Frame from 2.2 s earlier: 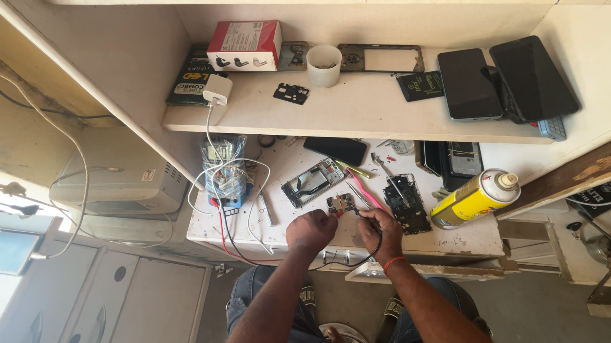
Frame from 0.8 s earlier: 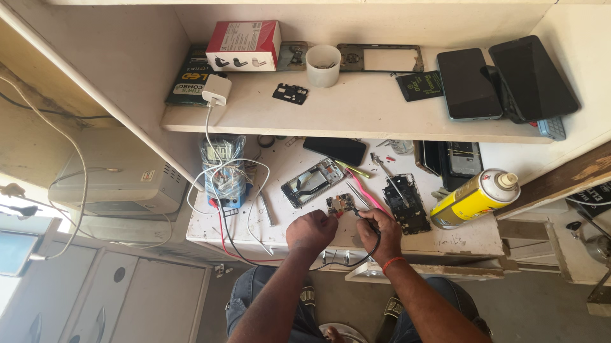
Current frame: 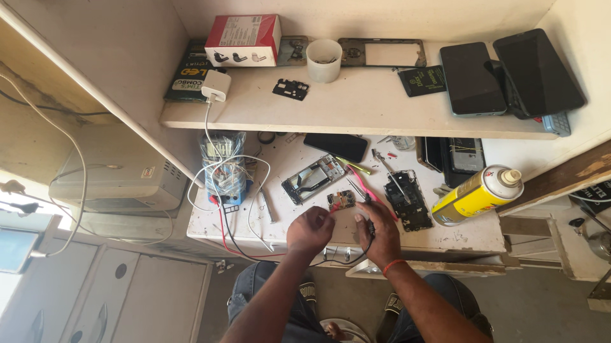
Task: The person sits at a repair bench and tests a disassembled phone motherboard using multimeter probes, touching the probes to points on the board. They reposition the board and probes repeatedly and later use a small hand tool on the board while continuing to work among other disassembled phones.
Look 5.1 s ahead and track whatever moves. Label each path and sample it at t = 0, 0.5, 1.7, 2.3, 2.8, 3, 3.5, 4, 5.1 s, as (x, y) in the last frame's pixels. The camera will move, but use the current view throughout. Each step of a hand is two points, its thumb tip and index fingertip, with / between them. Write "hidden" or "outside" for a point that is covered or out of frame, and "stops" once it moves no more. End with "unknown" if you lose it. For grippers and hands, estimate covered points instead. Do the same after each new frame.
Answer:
red multimeter probe: (333, 210) (326, 221) (313, 228) (323, 217) (330, 220) (337, 223) (334, 229) (334, 235) (335, 241)
black multimeter probe: (368, 210) (367, 210) (359, 224) (357, 222) (359, 212) (360, 214) (357, 221) (358, 223) (381, 226)
left hand: (332, 216)/(327, 213) (328, 226)/(336, 216) (322, 212)/(310, 189) (320, 219)/(320, 204) (328, 223)/(327, 212) (341, 228)/(338, 218) (345, 226)/(338, 218) stops
right hand: (358, 214)/(358, 201) (362, 212)/(361, 202) (355, 220)/(356, 201) (354, 222)/(351, 202) (353, 224)/(350, 214) (354, 225)/(352, 215) (353, 223)/(354, 210) (359, 224)/(354, 208) (369, 221)/(372, 212)

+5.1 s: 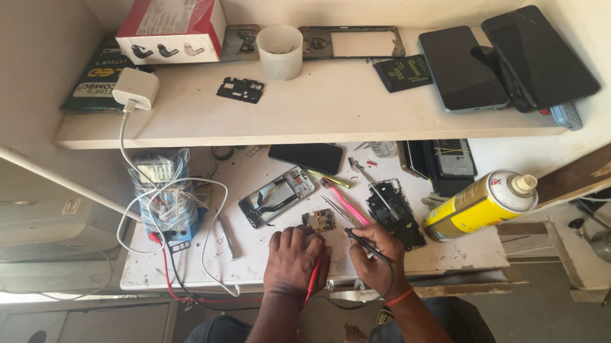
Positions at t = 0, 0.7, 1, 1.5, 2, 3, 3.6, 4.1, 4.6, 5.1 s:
black multimeter probe: (367, 246) (346, 239) (350, 234) (353, 239) (340, 237) (355, 229) (357, 246) stops
right hand: (353, 241)/(356, 230) (340, 241)/(334, 220) (345, 243)/(338, 224) (354, 245)/(348, 221) (338, 252)/(333, 237) (353, 239)/(348, 220) (352, 247)/(349, 231) (352, 248)/(349, 235) stops

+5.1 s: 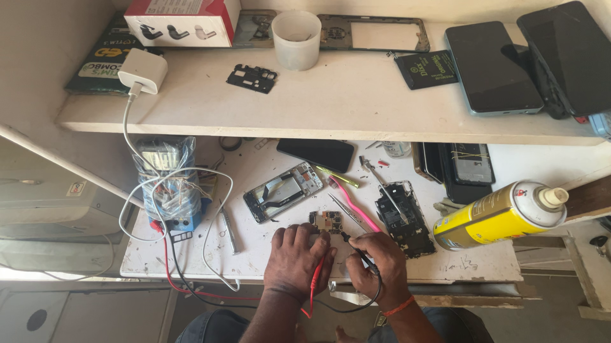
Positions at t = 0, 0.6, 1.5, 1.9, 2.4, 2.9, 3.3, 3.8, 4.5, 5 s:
black multimeter probe: (361, 252) (362, 249) (361, 251) (360, 249) (360, 247) (359, 248) (358, 251) (352, 231) (350, 234) (358, 228)
left hand: (332, 252)/(327, 234) (333, 254)/(323, 234) (331, 251)/(325, 232) (331, 251)/(323, 233) (335, 254)/(322, 234) (332, 252)/(318, 230) (332, 253)/(318, 226) (335, 255)/(320, 225) (337, 264)/(328, 239) (333, 256)/(324, 236)
right hand: (358, 252)/(354, 242) (358, 250)/(357, 235) (357, 252)/(354, 238) (356, 252)/(354, 238) (355, 248)/(351, 230) (354, 248)/(350, 230) (353, 249)/(348, 231) (350, 246)/(341, 227) (350, 260)/(341, 239) (359, 243)/(352, 227)

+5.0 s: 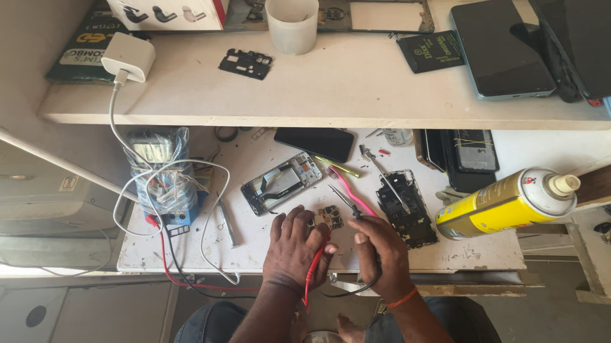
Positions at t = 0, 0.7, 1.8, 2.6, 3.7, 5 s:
black multimeter probe: (359, 219) (364, 241) (365, 242) (366, 238) (363, 240) (361, 241)
right hand: (360, 234)/(353, 218) (357, 243)/(352, 228) (355, 242)/(354, 231) (358, 238)/(358, 227) (355, 240)/(355, 229) (352, 241)/(352, 231)

